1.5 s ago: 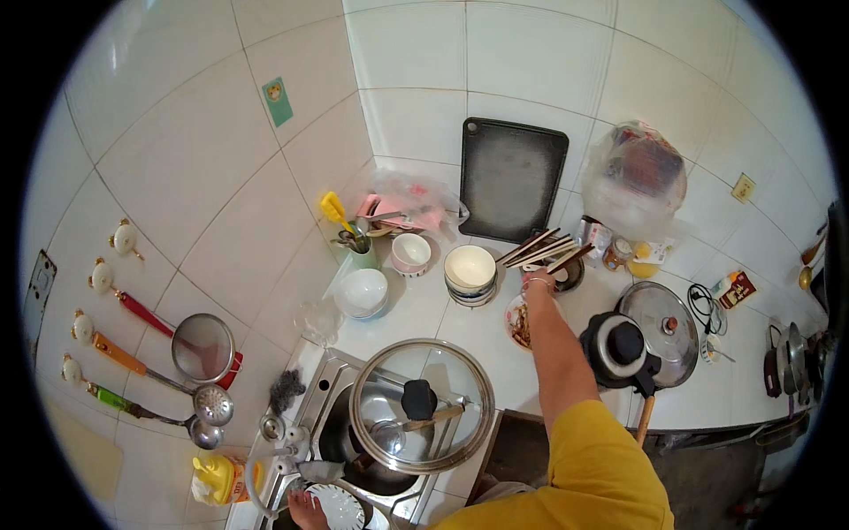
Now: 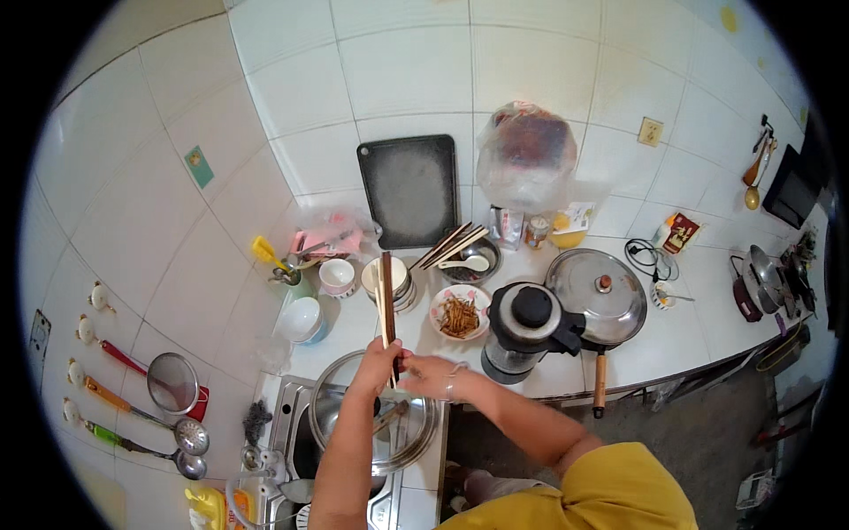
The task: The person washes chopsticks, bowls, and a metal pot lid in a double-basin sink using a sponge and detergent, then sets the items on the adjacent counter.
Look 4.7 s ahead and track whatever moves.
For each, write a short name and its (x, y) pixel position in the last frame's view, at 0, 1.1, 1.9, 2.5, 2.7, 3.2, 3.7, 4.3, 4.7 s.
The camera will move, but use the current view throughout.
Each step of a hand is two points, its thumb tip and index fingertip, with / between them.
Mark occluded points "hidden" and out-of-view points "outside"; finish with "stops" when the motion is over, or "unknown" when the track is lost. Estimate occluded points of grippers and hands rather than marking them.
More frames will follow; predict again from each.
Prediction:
bunch of brown and cream chopsticks: (386, 318) (468, 265) (465, 268) (453, 261) stops
white bowl with dark striped rim: outside outside outside outside outside outside (342, 525) outside outside
gray dish sponge cloth: (297, 490) (297, 490) (297, 490) (297, 490) (297, 490) (295, 494) (307, 493) (304, 496) outside
left hand: (398, 339)/(400, 344) (450, 286)/(446, 277) (446, 286)/(435, 272) (391, 395)/(377, 386) (360, 481)/(348, 477) outside (372, 526)/(371, 525) outside outside
right hand: (406, 378)/(409, 372) (492, 235)/(488, 239) (490, 245)/(494, 243) (469, 289)/(456, 289) (390, 438)/(377, 437) (326, 501)/(310, 497) (330, 496)/(310, 491) (315, 496)/(315, 491) outside

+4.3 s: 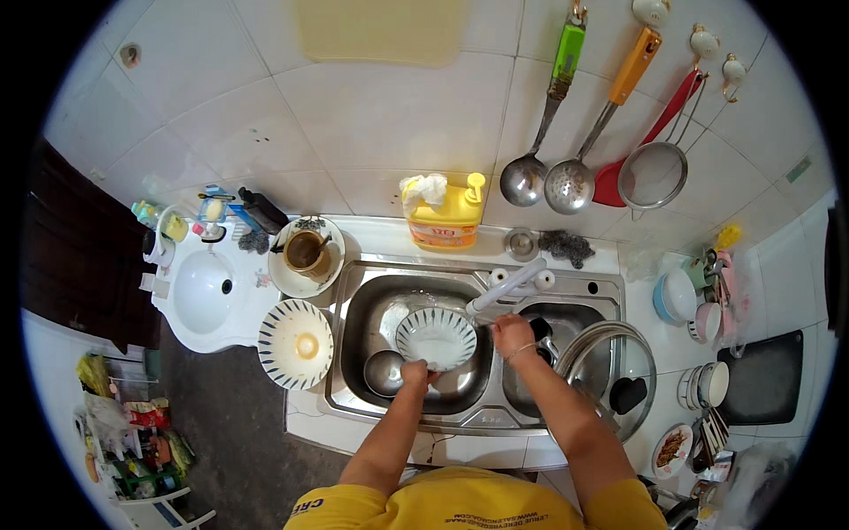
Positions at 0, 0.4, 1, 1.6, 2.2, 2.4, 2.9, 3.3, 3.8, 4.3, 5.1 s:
white bowl with dark striped rim: (435, 339) (433, 340) (449, 357) (500, 365) (484, 361) (460, 348) (438, 340) (442, 339) (437, 340) (449, 345) (454, 338)
striped bowl with yellow residue: (296, 343) (296, 343) (287, 347) (407, 327) (479, 332) stops
gray dish sponge cloth: (494, 319) (429, 371) (488, 355) (543, 376) (524, 370) (489, 356) (435, 369) (414, 371) (434, 382) (434, 371) (438, 333)
left hand: (425, 360)/(426, 358) (406, 355)/(407, 351) (315, 371)/(321, 364) (408, 349)/(405, 336) (397, 334)/(390, 328) (394, 343)/(392, 334) (403, 332)/(416, 335) (403, 336)/(419, 338) (399, 332)/(418, 334) (408, 327)/(430, 336) (399, 325)/(418, 324)
right hand: (493, 329)/(497, 326) (440, 391)/(439, 374) (474, 355)/(474, 346) (528, 375)/(531, 366) (509, 372)/(512, 363) (476, 359)/(483, 352) (460, 388)/(448, 369) (435, 391)/(427, 380) (456, 387)/(443, 374) (460, 393)/(448, 375) (505, 332)/(483, 327)

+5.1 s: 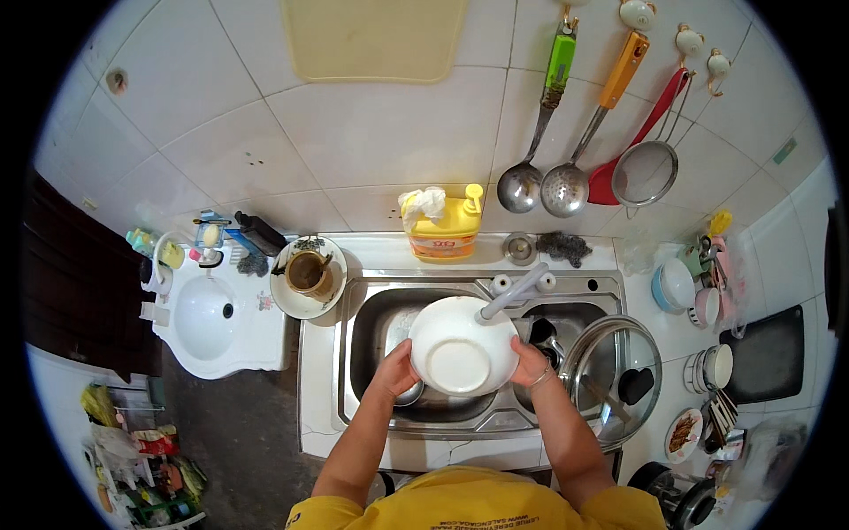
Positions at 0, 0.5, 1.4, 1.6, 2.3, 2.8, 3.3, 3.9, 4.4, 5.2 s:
white bowl with dark striped rim: (463, 346) (441, 343) (431, 349) (417, 344) (441, 359) (482, 355) (471, 353) (451, 361) (445, 353) (437, 342)
gray dish sponge cloth: (446, 341) (447, 311) (424, 354) (455, 354) (494, 365) (504, 349) (521, 328) (453, 338) (480, 330) (459, 358)
left hand: (407, 338)/(426, 335) (421, 340)/(430, 346) (402, 344)/(415, 341) (380, 354)/(396, 343) (389, 344)/(407, 341) (477, 321)/(480, 301) (432, 341)/(442, 344) (437, 344)/(445, 349) (401, 351)/(414, 346) (434, 349)/(435, 346)
right hand: (512, 336)/(489, 333) (445, 351)/(455, 327) (427, 374)/(426, 346) (450, 370)/(461, 345) (486, 342)/(477, 344) (490, 349)/(490, 351) (512, 321)/(505, 326) (448, 350)/(456, 323) (471, 336)/(474, 315) (461, 372)/(459, 352)

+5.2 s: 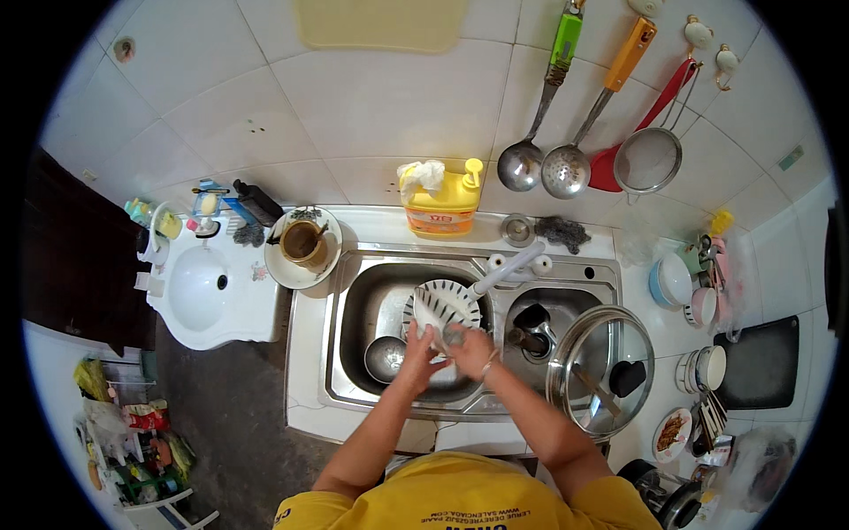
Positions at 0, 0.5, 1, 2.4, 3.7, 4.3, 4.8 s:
white bowl with dark striped rim: (430, 319) (441, 310) (448, 319) (467, 346) (443, 337) (304, 348) (293, 350)
gray dish sponge cloth: (451, 337) (432, 351) (429, 360) hidden (438, 381) (463, 343) (401, 373)
left hand: (426, 326)/(427, 324) (408, 324)/(428, 324) (416, 329)/(430, 328) (438, 339)/(450, 345) (418, 352)/(423, 345) (305, 382)/(306, 371) (302, 384)/(301, 375)
right hand: (452, 351)/(451, 331) (444, 367)/(431, 345) (444, 370)/(431, 351) (461, 297)/(457, 285) (451, 395)/(438, 372) (463, 350)/(465, 340) (411, 376)/(403, 371)

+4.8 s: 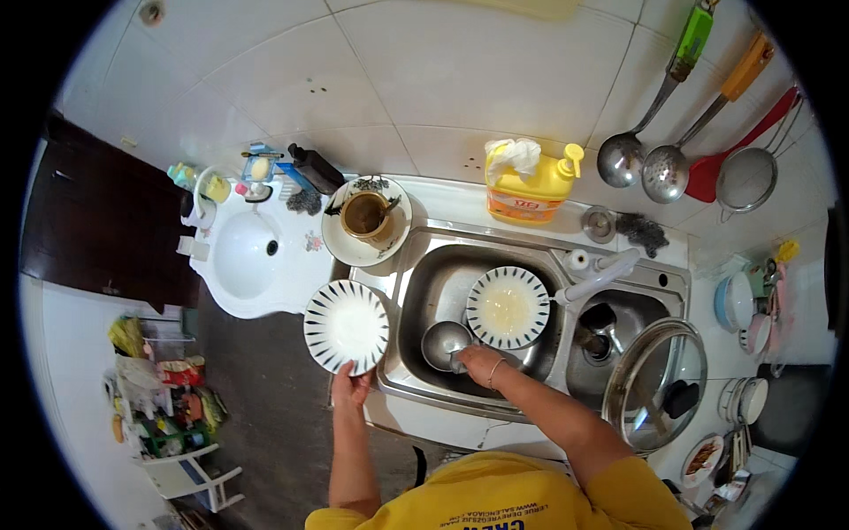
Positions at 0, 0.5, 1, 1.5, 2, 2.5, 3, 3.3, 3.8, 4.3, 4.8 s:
small stainless steel bowl: (447, 346) (447, 340) (527, 315) (542, 305) (538, 311) (539, 310) (536, 308) (527, 329) (512, 340) (522, 328) (528, 335)
gray dish sponge cloth: (458, 360) (457, 348) (511, 339) (526, 329) (522, 330) (517, 331) (512, 332) (529, 326) (515, 338) (522, 302) (525, 308)
left hand: (351, 362)/(351, 352) (410, 376)/(427, 377) (508, 312)/(498, 310) (518, 295)/(509, 283) (515, 301)/(510, 302) (517, 299)/(514, 300) (499, 293)/(516, 296) (507, 306)/(506, 301) (482, 296)/(512, 303) (508, 315)/(514, 311) (516, 318)/(523, 322)
right hand: (468, 365)/(459, 358) (454, 361)/(461, 357) (509, 348)/(508, 336) (532, 338)/(532, 319) (562, 260)/(569, 250) (546, 291)/(549, 273) (524, 340)/(523, 339) (534, 354)/(530, 350) (515, 353)/(517, 342) (518, 326)/(514, 306) (530, 300)/(527, 284)

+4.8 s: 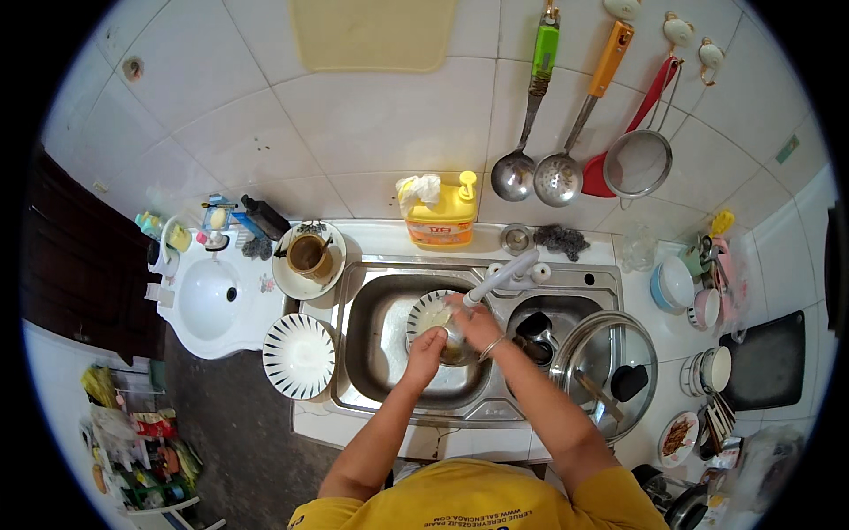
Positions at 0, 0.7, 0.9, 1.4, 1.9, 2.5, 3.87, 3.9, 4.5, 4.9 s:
small stainless steel bowl: (451, 341) (453, 326) (438, 316) (440, 333) (444, 341) (460, 336) (452, 319) (451, 321) (457, 310) (468, 328)
gray dish sponge cloth: (452, 322) (487, 315) (450, 301) (483, 339) (460, 353) (446, 347) (491, 323) (488, 325) (479, 328) hidden
left hand: (443, 331)/(451, 334) (419, 334)/(427, 325) (421, 326)/(429, 319) (407, 335)/(423, 326) (426, 327)/(429, 326) (438, 328)/(440, 324) (440, 339)/(455, 349) (442, 342)/(455, 352) (433, 331)/(424, 306) (441, 338)/(446, 316)
right hand: (455, 314)/(451, 301) (481, 300)/(475, 302) (450, 317)/(445, 300) (474, 323)/(463, 320) (471, 365)/(459, 358) (439, 356)/(446, 357) (491, 331)/(495, 311) (491, 328)/(495, 312) (474, 323)/(470, 334) (492, 343)/(495, 331)

